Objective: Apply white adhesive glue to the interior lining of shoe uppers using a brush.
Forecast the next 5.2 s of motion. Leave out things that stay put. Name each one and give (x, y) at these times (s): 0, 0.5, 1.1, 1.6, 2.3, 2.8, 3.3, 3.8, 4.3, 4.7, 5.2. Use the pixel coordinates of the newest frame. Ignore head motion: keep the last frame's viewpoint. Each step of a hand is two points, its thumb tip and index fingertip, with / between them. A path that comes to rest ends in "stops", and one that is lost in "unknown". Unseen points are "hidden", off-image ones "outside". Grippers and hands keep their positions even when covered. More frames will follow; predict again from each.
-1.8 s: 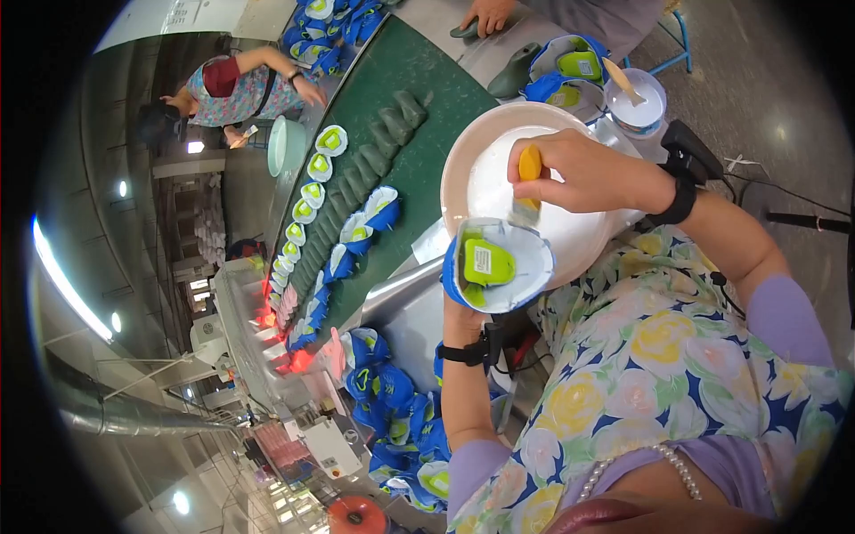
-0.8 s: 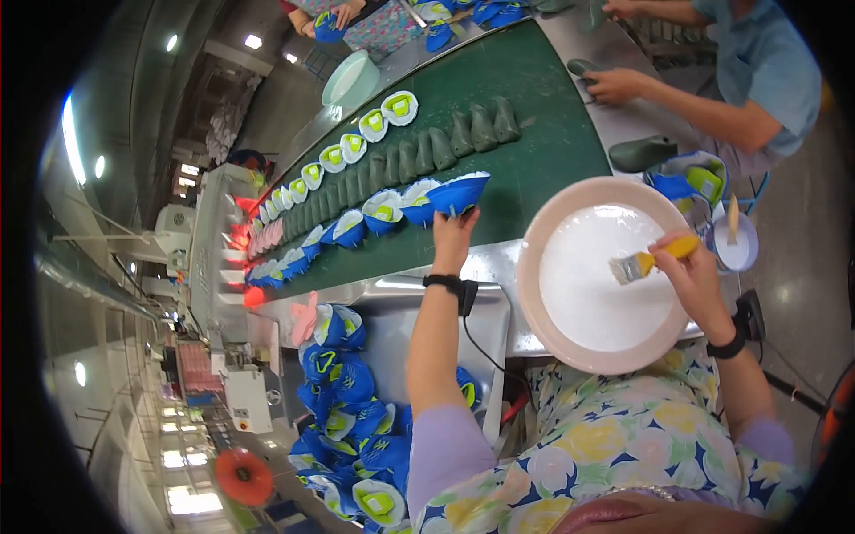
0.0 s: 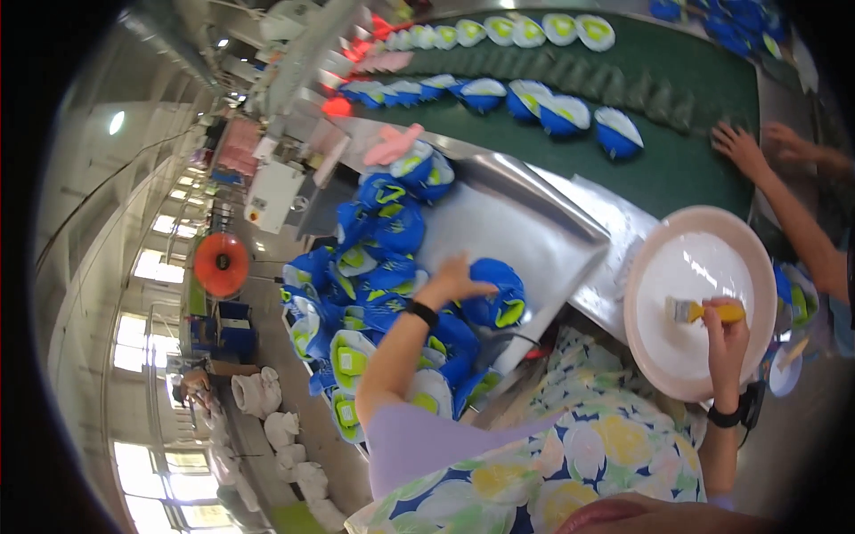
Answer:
yellow-handled glue brush: (705, 311) (691, 324) (755, 300) (747, 317) (749, 352) (749, 331) (743, 350) (761, 312) (741, 328) (719, 314) (695, 345)
blue shoe upper with green tongue: (493, 294) (507, 260) (606, 251) (649, 254) (645, 297) (660, 313) (679, 310) (674, 227) (625, 143) (646, 141) (646, 141)
blue shoe upper with green tongue: hidden hidden (516, 241) (516, 241) (516, 241) (516, 241) (516, 241) (516, 241) (516, 241) (535, 252) (574, 267)
left hand: (490, 291)/(467, 253) (526, 270)/(531, 260) (586, 257)/(600, 233) (630, 265)/(629, 230) (643, 265)/(660, 290) (651, 278)/(660, 289) (665, 262)/(675, 249) (647, 204)/(654, 199) (608, 159)/(601, 143) (498, 237)/(519, 220) (550, 259)/(571, 245)
right hand: (713, 311)/(713, 305) (691, 326)/(696, 320) (756, 304)/(755, 295) (747, 313)/(748, 319) (736, 361)/(746, 346) (739, 338)/(744, 328) (735, 363)/(743, 356) (769, 307)/(766, 309) (756, 323)/(755, 320) (720, 319)/(724, 313) (691, 354)/(700, 342)

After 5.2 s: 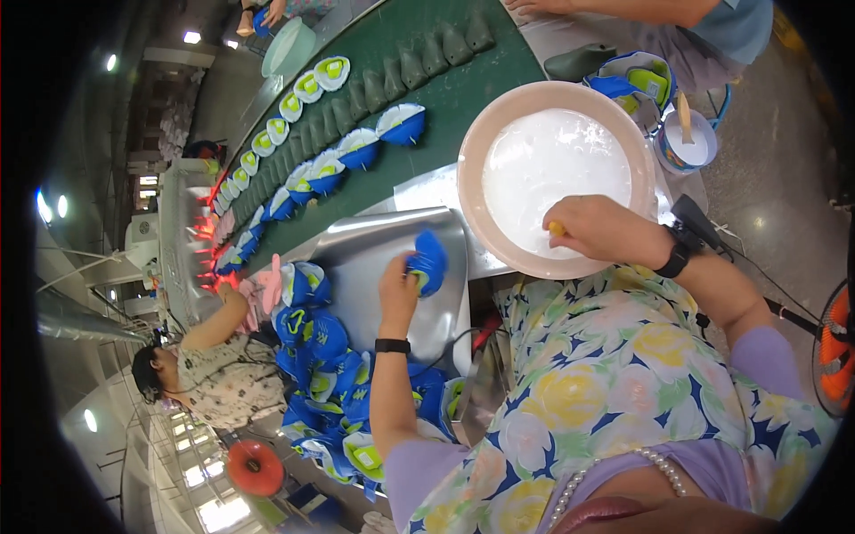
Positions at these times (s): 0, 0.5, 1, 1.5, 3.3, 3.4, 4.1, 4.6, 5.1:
yellow-handled glue brush: (556, 230) (586, 133) (600, 148) (572, 215) (635, 130) (636, 136) (631, 155) (591, 201) (628, 152)
blue shoe upper with green tongue: (426, 263) (489, 220) (511, 177) (510, 197) (443, 110) (445, 109) (435, 94) stops
blue shoe upper with green tongue: hidden hidden hidden hidden hidden hidden (362, 346) (448, 251) (443, 255)
left hand: (410, 272)/(413, 250) (446, 229)/(449, 209) (474, 211)/(456, 182) (491, 205)/(483, 187) (439, 133)/(438, 125) (440, 127)/(436, 119) (349, 330)/(330, 352) (431, 241)/(431, 223) (446, 265)/(440, 238)
right hand: (559, 240)/(558, 223) (582, 147)/(580, 132) (589, 145)/(606, 146) (585, 214)/(573, 208) (637, 130)/(639, 121) (640, 137)/(641, 129) (638, 146)/(635, 138) (591, 208)/(590, 198) (628, 162)/(631, 151)

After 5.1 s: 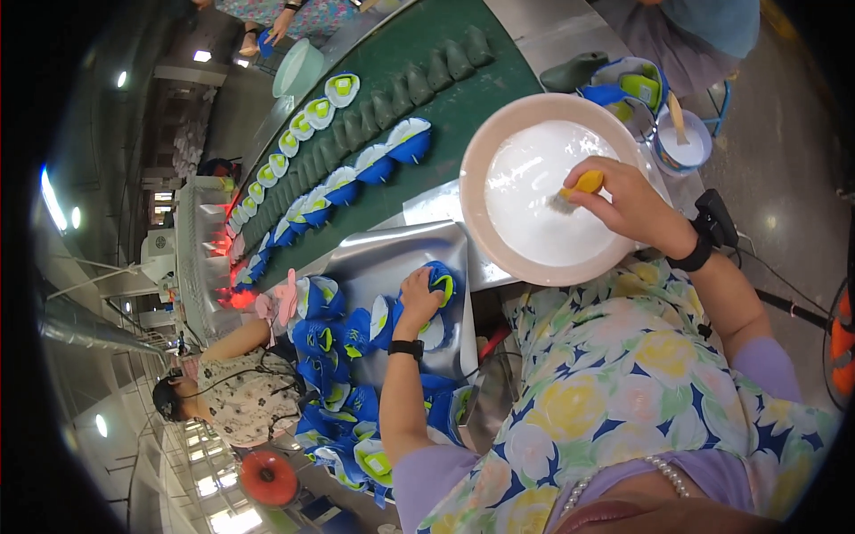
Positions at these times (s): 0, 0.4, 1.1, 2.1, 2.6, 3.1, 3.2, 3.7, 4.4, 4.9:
yellow-handled glue brush: (576, 190) (601, 175) (597, 167) (604, 185) (616, 191) (605, 147) (621, 152) (625, 178) (584, 212) (627, 168)
blue shoe upper with green tongue: (432, 284) (418, 256) (484, 195) (522, 237) (536, 233) (472, 184) (436, 162) (431, 127) stops
blue shoe upper with green tongue: (426, 331) (426, 331) (426, 331) (426, 331) (426, 331) hidden hidden hidden hidden (491, 268)
left hand: (434, 294)/(429, 269) (404, 250)/(395, 225) (474, 223)/(441, 195) (498, 222)/(526, 221) (501, 207)/(506, 184) (451, 189)/(442, 169) (426, 177)/(423, 167) (429, 169)/(410, 158) (405, 309)/(395, 295) (494, 298)/(487, 274)
right hand: (575, 199)/(579, 187) (597, 182)/(601, 170) (583, 172)/(598, 164) (595, 208)/(597, 191) (614, 209)/(615, 191) (601, 146)/(611, 138) (619, 146)/(626, 141) (626, 170)/(630, 162) (585, 220)/(587, 211) (630, 163)/(627, 156)

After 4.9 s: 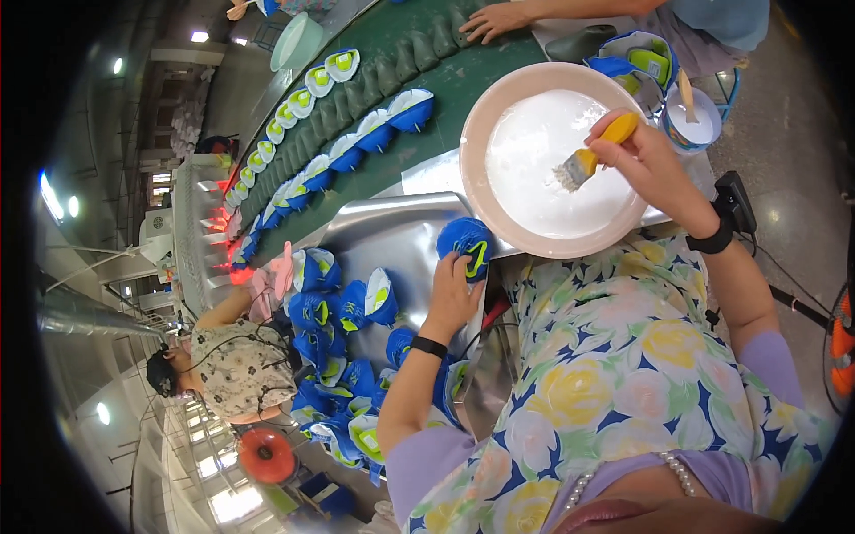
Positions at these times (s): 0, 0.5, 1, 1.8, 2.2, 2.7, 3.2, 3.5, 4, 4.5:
yellow-handled glue brush: (594, 152) (608, 146) (610, 116) (570, 193) (619, 148) (630, 139) (636, 131) (627, 122) (624, 136) (582, 169)
blue shoe upper with green tongue: (464, 248) (432, 219) (534, 175) (558, 202) (570, 209) (587, 188) (572, 155) (465, 111) (426, 98) (426, 93)
blue shoe upper with green tongue: (370, 299) (370, 299) (370, 299) (370, 299) (370, 299) (370, 299) (370, 299) (370, 299) (370, 299) (400, 285)
left hand: (469, 277)/(461, 253) (410, 220)/(406, 198) (473, 195)/(456, 161) (484, 191)/(493, 176) (512, 188)/(548, 200) (481, 178)/(505, 158) (483, 174)/(472, 146) (441, 145)/(431, 141) (425, 129)/(406, 127) (392, 313)/(382, 308)
right hand: (597, 147)/(596, 140) (604, 154)/(606, 143) (596, 124)/(609, 116) (585, 193)/(571, 183) (609, 180)/(608, 153) (617, 145)/(624, 136) (618, 147)/(629, 136) (621, 115)/(627, 118) (624, 122)/(629, 122) (584, 185)/(580, 172)

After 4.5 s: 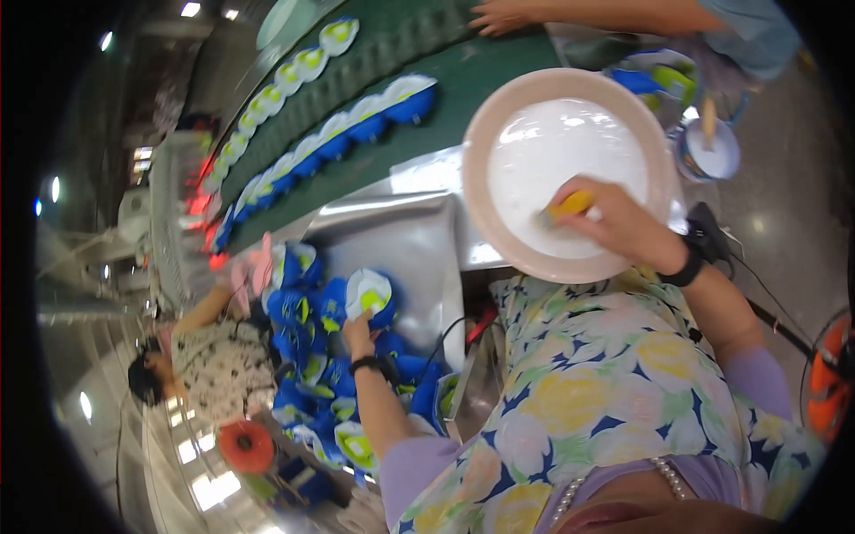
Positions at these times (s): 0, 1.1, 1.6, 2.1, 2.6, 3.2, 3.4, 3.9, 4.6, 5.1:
yellow-handled glue brush: (564, 208) (623, 151) (643, 167) (639, 218) (675, 178) (654, 159) (649, 156) (653, 168) (641, 176) (592, 206)
blue shoe upper with green tongue: (370, 296) (476, 217) (604, 172) (609, 243) (613, 254) (622, 223) (530, 167) (419, 81) (412, 86) (412, 86)
blue shoe upper with green tongue: (337, 308) (337, 308) (337, 308) (337, 308) (337, 308) (337, 308) (337, 308) (337, 308) (363, 291) (423, 247)
left hand: (363, 321)/(353, 314) (424, 228)/(415, 201) (492, 178)/(462, 143) (509, 201)/(543, 201) (492, 194)/(509, 174) (480, 174)/(489, 145) (431, 169)/(432, 142) (420, 113)/(408, 101) (354, 291)/(348, 300) (400, 246)/(385, 241)
right hand: (564, 227)/(561, 211) (624, 155)/(628, 142) (644, 155)/(639, 154) (634, 239)/(635, 218) (662, 202)/(666, 183) (639, 181)/(647, 161) (648, 152)/(650, 148) (658, 161)/(664, 156) (648, 164)/(649, 159) (590, 209)/(596, 201)

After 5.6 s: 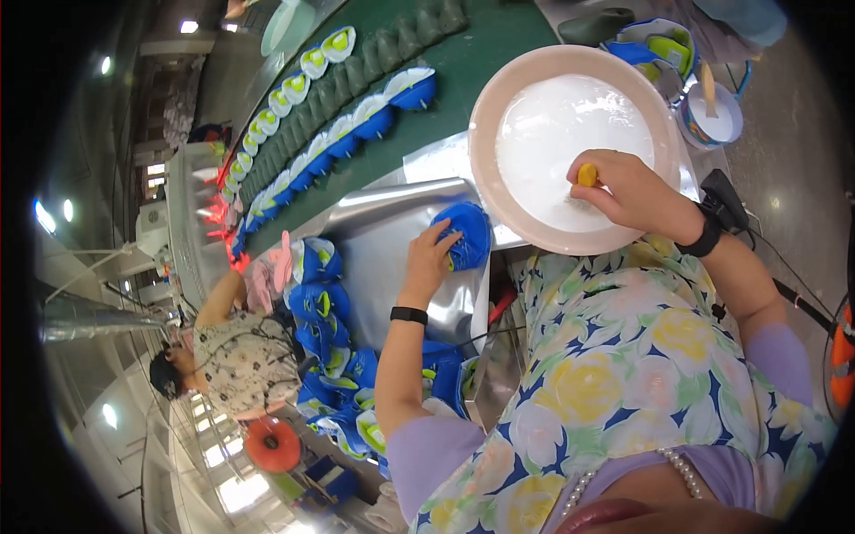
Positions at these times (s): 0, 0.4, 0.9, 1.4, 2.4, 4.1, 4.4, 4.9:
yellow-handled glue brush: (585, 183) (627, 115) (626, 76) (627, 119) (647, 122) (618, 138) (620, 163) (645, 153)
blue shoe upper with green tongue: (461, 235) (447, 203) (497, 143) (546, 121) (563, 195) hidden (426, 75) (426, 75)
blue shoe upper with green tongue: hidden hidden hidden hidden hidden (444, 414) (462, 427) (463, 257)
blue shoe upper with green tongue: (391, 425) (391, 425) (391, 425) (391, 425) (391, 425) (391, 425) (391, 425) (399, 271)
left hand: (446, 253)/(460, 231) (416, 213)/(405, 188) (468, 183)/(445, 148) (461, 149)/(430, 118) (490, 162)/(508, 144) (328, 363)/(312, 356) (427, 433)/(437, 425) (387, 283)/(373, 287)
right hand: (585, 190)/(587, 178) (624, 119)/(626, 112) (616, 83)/(628, 78) (626, 112)/(624, 112) (639, 144)/(637, 127) (619, 109)/(613, 111) (621, 138)/(614, 136) (652, 126)/(646, 127)

